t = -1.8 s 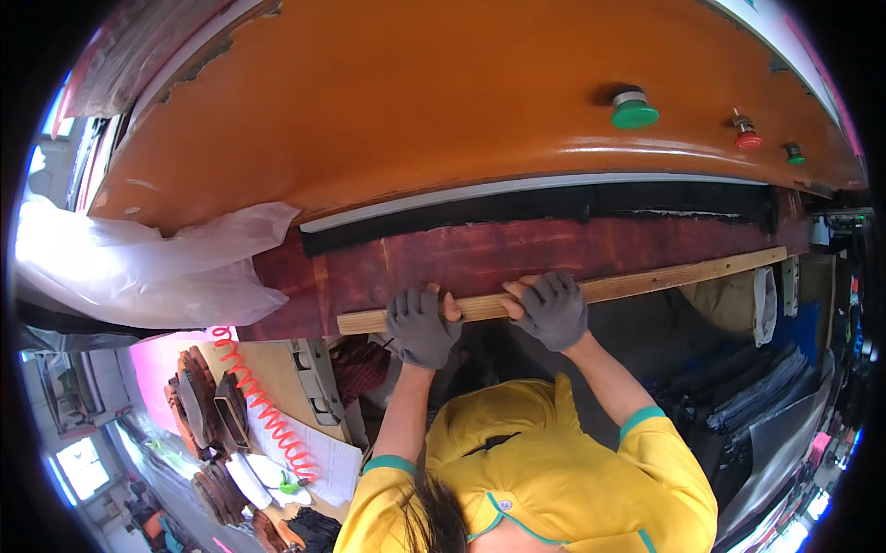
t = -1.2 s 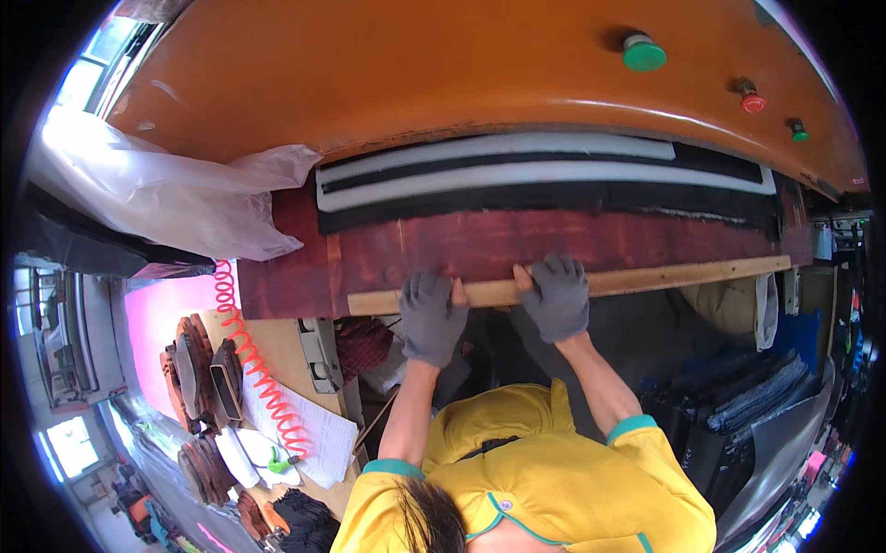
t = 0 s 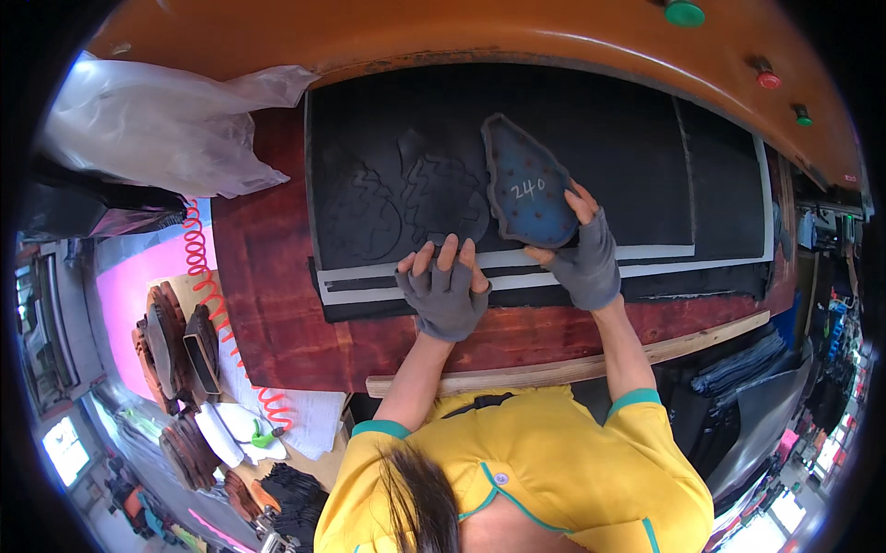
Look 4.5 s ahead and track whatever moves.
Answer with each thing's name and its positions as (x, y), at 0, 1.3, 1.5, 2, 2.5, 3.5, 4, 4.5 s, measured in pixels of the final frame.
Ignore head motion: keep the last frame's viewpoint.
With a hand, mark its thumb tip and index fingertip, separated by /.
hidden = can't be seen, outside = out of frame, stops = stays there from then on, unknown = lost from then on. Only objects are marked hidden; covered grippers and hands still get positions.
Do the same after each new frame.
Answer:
blue metal cutting die marked 240: (530, 187) hidden hidden (502, 94) (526, 170) (580, 122) hidden hidden
red sliding board with wooden handle: (512, 339) (557, 177) (561, 172) (557, 240) (565, 333) (596, 284) (594, 192) (588, 168)
black layered material sheet: (505, 173) (505, 173) (505, 173) (505, 173) (505, 173) (518, 147) (635, 117) (635, 117)
left hand: (472, 267)/(469, 240) (504, 214)/(492, 207) (501, 208)/(490, 207) (490, 242)/(483, 237) (467, 256)/(462, 229) (520, 191)/(517, 162) (670, 33)/outside (533, 205)/(516, 169)
right hand: (531, 248)/(566, 185) (548, 215)/(560, 205) (552, 203)/(565, 206) (548, 246)/(566, 229) (534, 240)/(547, 142) (582, 174)/(630, 122) (563, 213)/(581, 206) (565, 191)/(580, 195)

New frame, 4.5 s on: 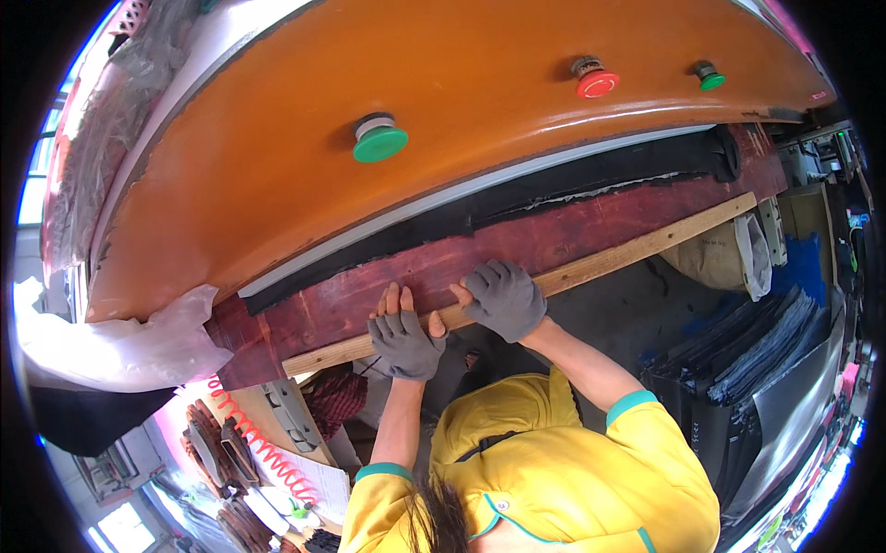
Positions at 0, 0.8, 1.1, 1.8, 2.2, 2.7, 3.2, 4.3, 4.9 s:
blue metal cutting die marked 240: hidden (426, 208) (438, 263) (542, 281) (518, 221) (502, 174) (502, 174) (502, 174) (535, 285)
red sliding board with wooden handle: (478, 256) (481, 354) (511, 401) (511, 401) (533, 378) (499, 290) (472, 262) (510, 346) (478, 409)
black layered material sheet: (471, 207) (471, 207) (471, 207) (471, 207) (459, 263) (480, 201) stops
left hand: (434, 310)/(403, 286) (432, 344)/(416, 332) (438, 346)/(420, 319) (491, 368)/(490, 345) (469, 316)/(466, 294) (387, 136)/(296, 103) (451, 312)/(423, 285) (484, 351)/(467, 337) (504, 360)/(479, 331)
right hand: (459, 288)/(475, 287) (470, 336)/(482, 310) (450, 308)/(435, 240) (546, 329)/(573, 274) (529, 276)/(558, 210) (509, 291)/(524, 263) (492, 267)/(508, 266) (546, 312)/(570, 280) (550, 334)/(532, 249)

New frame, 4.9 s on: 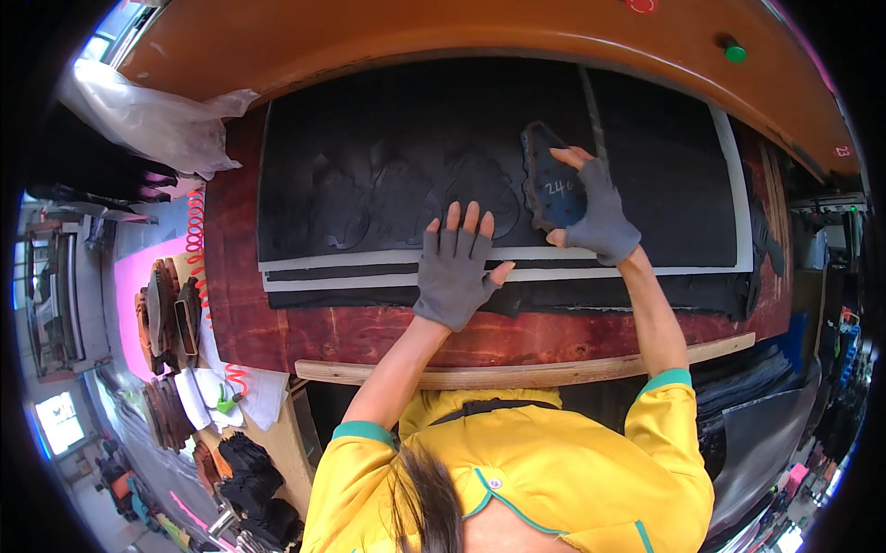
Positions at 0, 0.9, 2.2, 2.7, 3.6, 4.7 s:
blue metal cutting die marked 240: (554, 181) (555, 118) (562, 126) stops
black layered material sheet: (471, 166) (434, 191) (413, 178) (455, 155) (460, 156) (461, 136)
stack of black cut pieces: hidden hidden hidden (381, 240) (525, 102) (560, 261)
left hand: (501, 258)/(488, 218) (377, 304)/(342, 296) (311, 305)/(322, 292) (348, 304)/(362, 287) (433, 295)/(436, 283) (564, 293)/(563, 280)
right hand: (555, 235)/(558, 151) (552, 154)/(571, 95) (359, 104)/(367, 112) (363, 242)/(362, 224) (498, 97)/(506, 81) (580, 287)/(577, 255)

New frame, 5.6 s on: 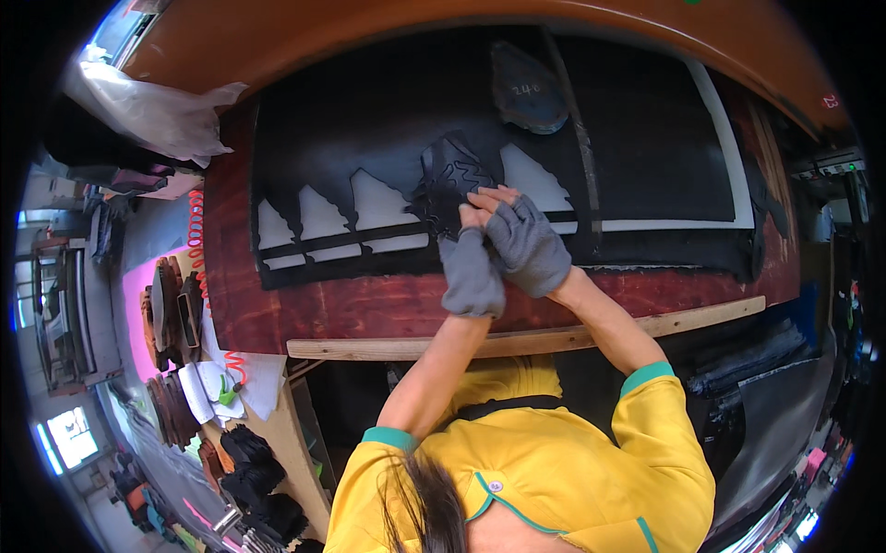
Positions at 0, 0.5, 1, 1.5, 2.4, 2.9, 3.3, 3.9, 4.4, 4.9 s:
blue metal cutting die marked 240: (529, 90) (529, 90) (529, 90) (529, 90) (552, 95) (326, 183) (281, 183) (280, 147) (273, 121) hidden
red sliding board with wooden handle: (519, 307) (519, 307) (519, 307) (519, 307) (519, 307) (519, 307) (519, 307) (519, 307) (377, 231) (409, 190)
black layered material sheet: (464, 118) (464, 118) (464, 118) (464, 118) (444, 146) (428, 142) (397, 148) (346, 114) (375, 111) (359, 122)
stack of black cut pieces: (454, 180) (436, 181) (448, 187) (258, 276) (261, 289) stops
left hand: (474, 202)/(468, 194) (437, 205)/(407, 188) (405, 225)/(382, 208) (243, 291)/(245, 290) (280, 241)/(270, 234) (283, 243)/(274, 237) (283, 243)/(274, 233) (303, 213)/(283, 179) (288, 176)/(278, 155) (352, 217)/(344, 213)
right hand: (481, 243)/(472, 206) (468, 117)/(467, 117) (516, 106)/(488, 129) (483, 130)/(483, 139) (552, 130)/(587, 81) (371, 160)/(321, 156) (320, 157)/(269, 182) (300, 200)/(301, 151) (305, 158)/(318, 101) (389, 152)/(441, 89)

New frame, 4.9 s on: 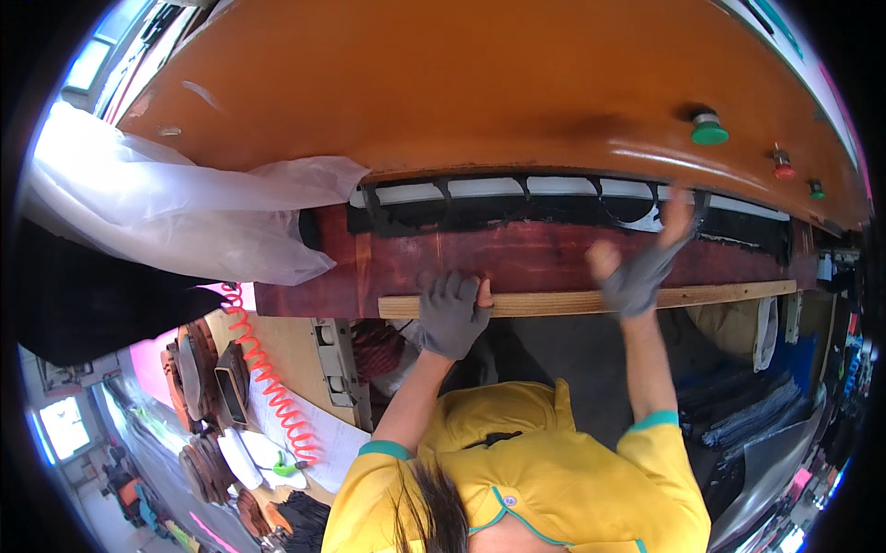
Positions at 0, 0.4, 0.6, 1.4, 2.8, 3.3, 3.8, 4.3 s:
blue metal cutting die marked 240: hidden hidden hidden (409, 227) hidden hidden (485, 147) (466, 191)
red sliding board with wooden handle: (533, 259) (538, 248) (527, 255) (517, 392) (559, 264) (564, 234) (561, 271) (547, 368)
left hand: (483, 290)/(474, 285) (487, 284)/(478, 277) (488, 287)/(477, 290) (445, 302)/(396, 279) (500, 286)/(497, 266) (502, 268)/(490, 269) (507, 304)/(493, 307) (515, 290)/(451, 247)
right hand: (589, 243)/(668, 195) (521, 287)/(537, 284) (525, 287)/(540, 289) (404, 273)/(412, 187) (612, 94)/(725, 70) (544, 271)/(556, 267) (549, 304)/(561, 305) (466, 235)/(483, 158)

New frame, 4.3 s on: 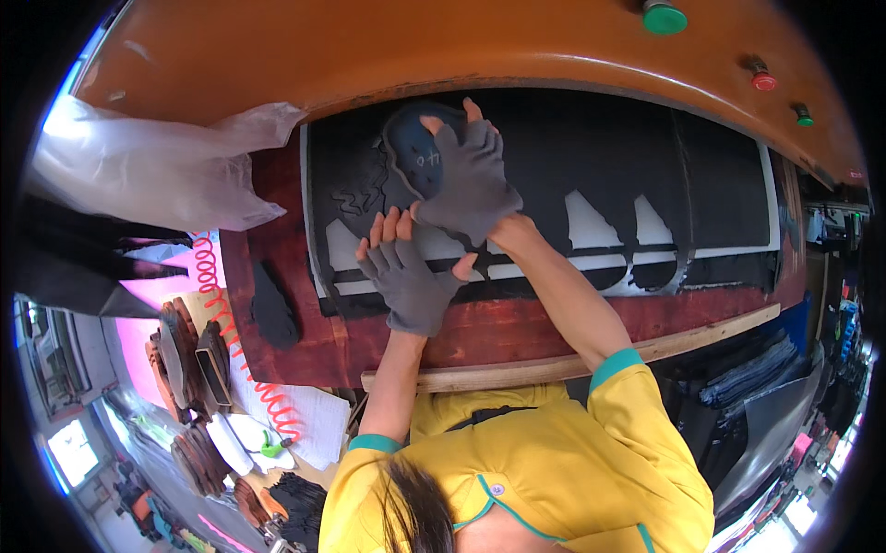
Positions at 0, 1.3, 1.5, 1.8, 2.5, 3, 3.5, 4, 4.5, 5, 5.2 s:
blue metal cutting die marked 240: (421, 152) (527, 110) (527, 110) (527, 110) (527, 110) (527, 110) (530, 187) (596, 206) (601, 182) (621, 111) hidden
red sliding board with wooden handle: (512, 332) (546, 289) (563, 240) (555, 197) (558, 191) (568, 280) (588, 368) (588, 368) (588, 368) (609, 252) (593, 217)
black layered material sheet: (533, 180) (528, 163) (564, 128) stops
left hand: (476, 251)/(406, 210) (476, 191)/(442, 159) (504, 245)/(479, 211) (511, 240)/(491, 210) (503, 231)/(487, 231) (484, 247)/(468, 239) (474, 283)/(451, 253) (511, 301)/(498, 270) (525, 269)/(515, 238) (603, 121)/(602, 70) (655, 44)/(677, 7)
right hand: (422, 197)/(435, 117) (517, 156)/(582, 107) (577, 58)/(704, 39) (589, 104)/(671, 65) (546, 227)/(561, 224) (551, 250)/(573, 224) (506, 226)/(533, 142) (573, 239)/(613, 159) (583, 235)/(617, 200) (584, 247)/(609, 220) (572, 240)/(584, 231)

